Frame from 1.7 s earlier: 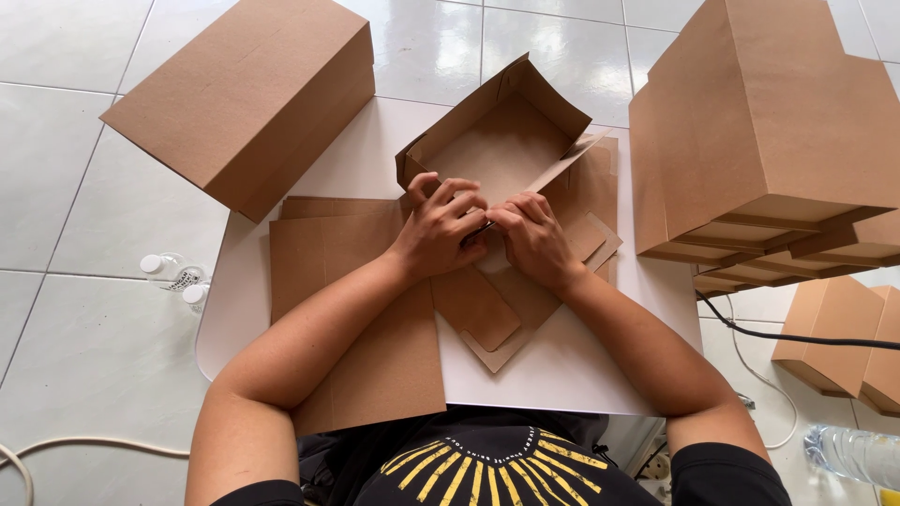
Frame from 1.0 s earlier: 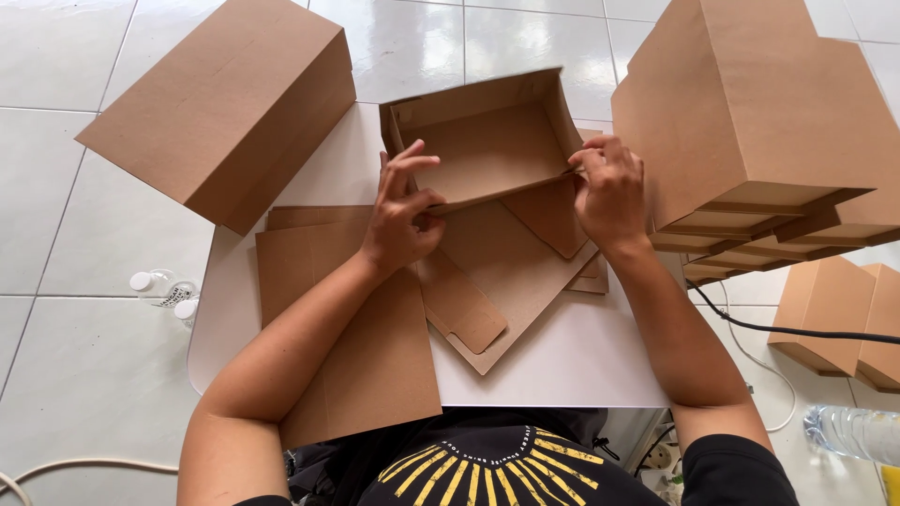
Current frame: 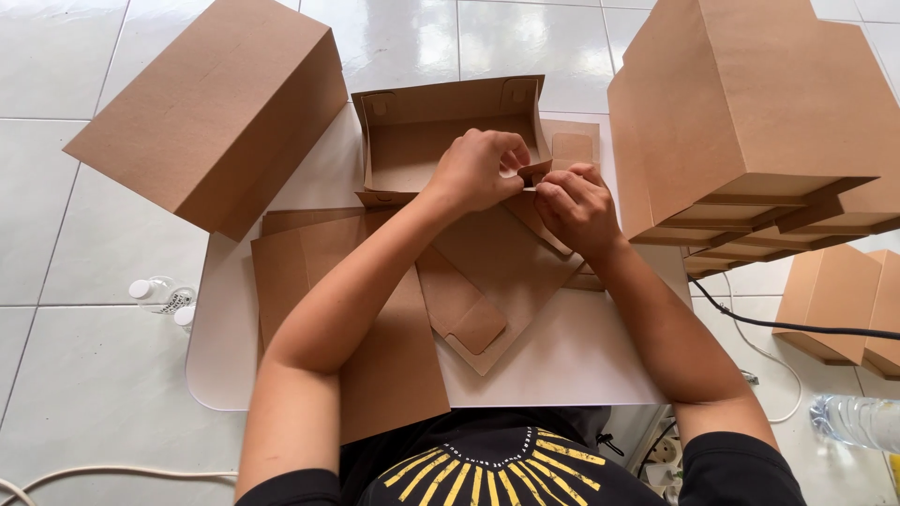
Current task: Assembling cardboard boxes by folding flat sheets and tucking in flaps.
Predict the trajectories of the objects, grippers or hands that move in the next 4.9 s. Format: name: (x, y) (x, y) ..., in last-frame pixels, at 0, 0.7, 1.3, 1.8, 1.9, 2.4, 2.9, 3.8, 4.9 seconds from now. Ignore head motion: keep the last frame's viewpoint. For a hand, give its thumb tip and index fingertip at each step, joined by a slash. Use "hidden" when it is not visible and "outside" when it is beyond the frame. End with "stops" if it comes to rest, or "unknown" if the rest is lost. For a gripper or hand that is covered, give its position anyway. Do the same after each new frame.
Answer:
left hand: (515, 184)/(520, 167) (512, 178)/(520, 170) (512, 180)/(520, 170) (513, 181)/(520, 170) (514, 182)/(522, 170) (516, 176)/(524, 167) (516, 177)/(524, 169) (533, 157)/(534, 158) (507, 191)/(521, 183)
right hand: (538, 185)/(535, 188) (535, 183)/(530, 191) (534, 182)/(529, 191) (533, 182)/(529, 191) (532, 184)/(529, 191) (534, 181)/(533, 187) (530, 180)/(532, 187) (540, 172)/(537, 172) (535, 172)/(531, 165)

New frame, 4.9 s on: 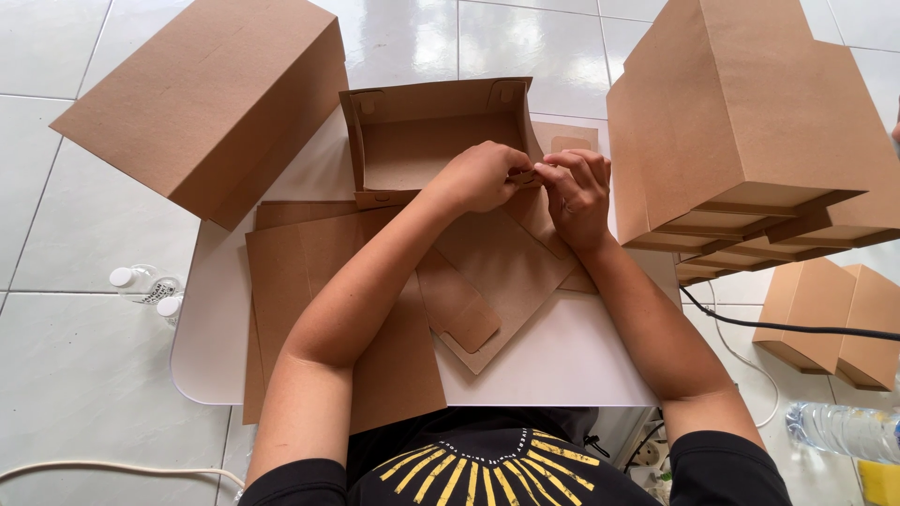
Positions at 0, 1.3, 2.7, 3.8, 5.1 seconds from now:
open brown cardboard tray: (439, 141) (543, 151) stops
brown cardboard box sleeve: (347, 323) (329, 320) (420, 187) (413, 204) (425, 182)
left hand: (508, 189)/(522, 181) (397, 223)/(367, 198) (344, 40)/(345, 86) (450, 226)/(464, 188) (390, 63)/(373, 71)
right hand: (537, 170)/(533, 163) (511, 215)/(506, 197) (484, 279)/(483, 223) (470, 268)/(445, 240) (476, 270)/(527, 223)

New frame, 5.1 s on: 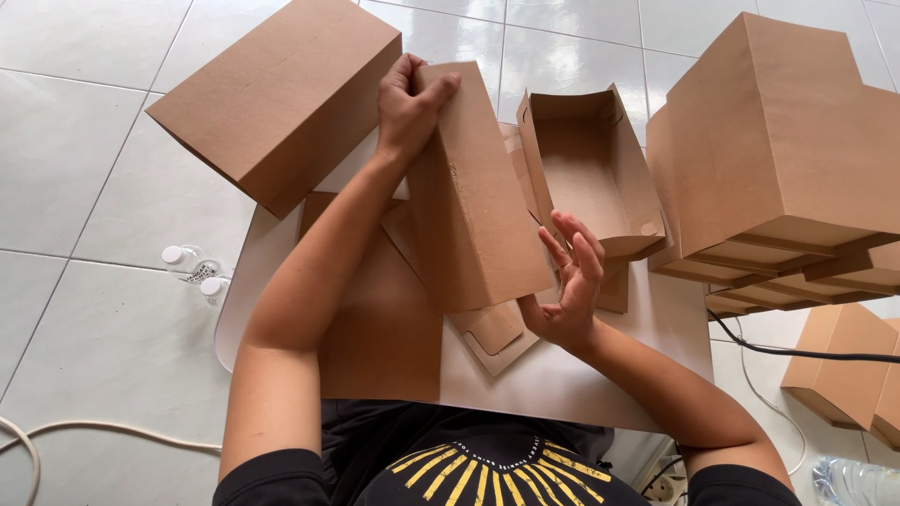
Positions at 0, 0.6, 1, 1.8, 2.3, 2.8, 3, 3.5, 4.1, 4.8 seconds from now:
open brown cardboard tray: (588, 174) (588, 174) (588, 174) (588, 174) (588, 174) (588, 174) (588, 174) (592, 168) (533, 123) (517, 158)
brown cardboard box sleeve: (474, 190) (451, 227) (447, 229) (449, 228) (456, 224) (462, 209) (449, 143) (389, 41) (250, 13) (316, 44)
left hand: (452, 77)/(435, 83) (437, 160)/(421, 129) (491, 275)/(480, 205) (451, 216)/(448, 174) (402, 172)/(381, 129) (427, 238)/(478, 220) (459, 188)/(431, 141) (423, 88)/(362, 36) (235, 47)/(274, 12) (245, 54)/(278, 39)
right hand: (516, 278)/(574, 236) (488, 306)/(462, 245) (487, 306)/(469, 243) (494, 308)/(464, 249) (519, 283)/(491, 262) (545, 290)/(534, 258) (589, 292)/(610, 187) (577, 224)/(582, 197) (620, 222)/(629, 199) (594, 231)/(593, 218)

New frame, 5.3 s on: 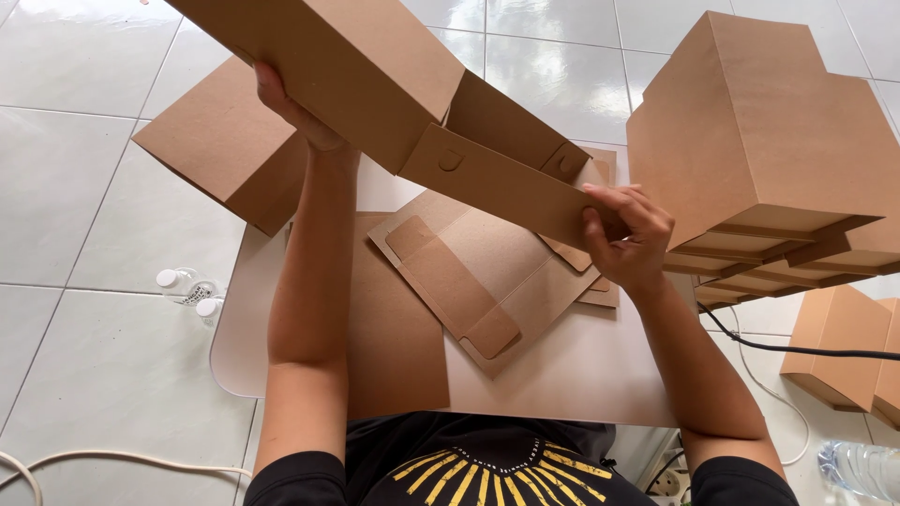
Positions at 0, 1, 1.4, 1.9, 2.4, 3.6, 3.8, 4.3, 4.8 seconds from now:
open brown cardboard tray: (506, 166) (535, 186) (544, 174) (546, 171) (565, 179) (582, 155) (578, 159) (576, 160) (571, 162)
brown cardboard box sleeve: (330, 67) (374, 69) (337, 65) (325, 69) (375, 69) (326, 67) stops
left hand: (260, 75)/(295, 45) (308, 75)/(352, 81) (309, 87)/(346, 63) (313, 98)/(339, 63) (374, 115)/(408, 87) (445, 125)/(368, 95) (441, 125)/(369, 96) (421, 122)/(369, 97) (396, 134)/(408, 99)
right hand: (586, 210)/(582, 188) (492, 177)/(486, 156) (499, 161)/(499, 134) (504, 161)/(505, 130) (490, 163)/(513, 149) (520, 136)/(526, 119) (513, 141)/(520, 125) (514, 146)/(518, 132) (509, 148)/(519, 131)

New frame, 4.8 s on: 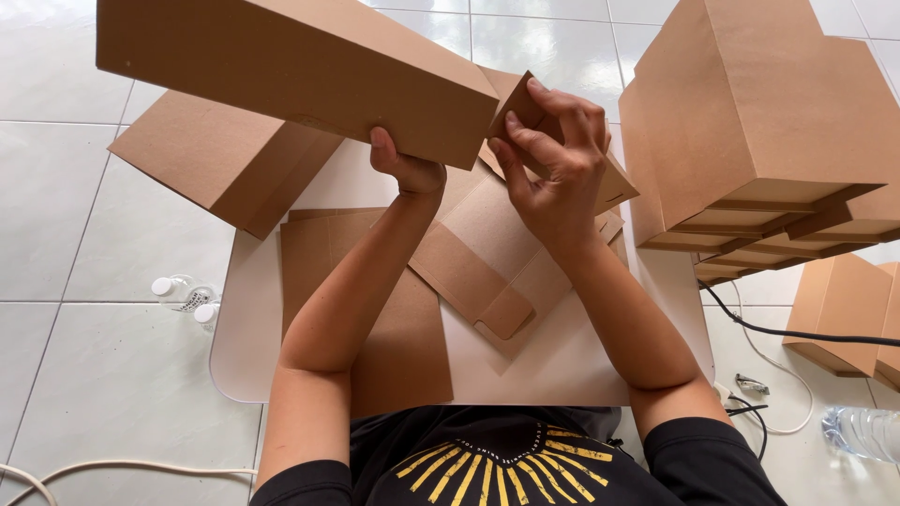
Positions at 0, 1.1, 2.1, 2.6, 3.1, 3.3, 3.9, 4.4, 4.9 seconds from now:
open brown cardboard tray: (554, 150) (551, 153) (523, 192) (528, 214) (518, 209) (515, 207) (492, 173) (527, 175) (539, 200)
brown cardboard box sleeve: (302, 73) (303, 75) (404, 59) (427, 67) (431, 72) (429, 73) (432, 74) (460, 81) (500, 103)
left hand: (377, 132)/(387, 95) (429, 130)/(405, 93) (403, 111)/(435, 86) (416, 121)/(463, 114) (396, 113)/(453, 107) (391, 117)/(445, 108) (402, 122)/(453, 115) (440, 130)/(492, 128) (476, 153)/(520, 153)
right hand: (491, 140)/(499, 122) (487, 146)/(509, 99) (543, 306)/(606, 281) (542, 346)/(584, 296) (543, 318)/(579, 330) (537, 305)/(554, 316) (522, 283)/(514, 273) (508, 286)/(514, 236) (508, 281)/(512, 222)

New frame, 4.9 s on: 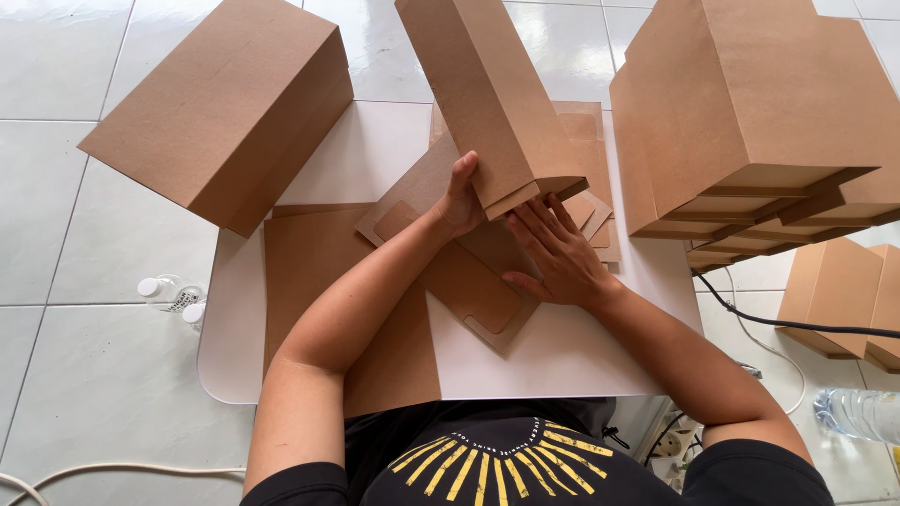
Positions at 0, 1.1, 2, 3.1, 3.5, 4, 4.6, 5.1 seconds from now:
open brown cardboard tray: (532, 194) (537, 197) (496, 172) hidden hidden hidden hidden hidden
brown cardboard box sleeve: (489, 96) (500, 99) (486, 96) (536, 115) (542, 160) (500, 186) (367, 155) (201, 76)
left hand: (466, 148)/(511, 147) (468, 156)/(513, 163) (423, 126)/(502, 128) (503, 131)/(475, 92) (505, 129)/(494, 127) (444, 251)/(393, 216) (229, 230)/(194, 203) (124, 180)/(105, 144)
right hand: (502, 277)/(505, 217) (498, 277)/(504, 212) (526, 247)/(559, 195) (567, 233)/(594, 167) (570, 225)/(593, 170) (538, 239)/(553, 182) (489, 139)/(488, 142) (296, 40)/(329, 12)

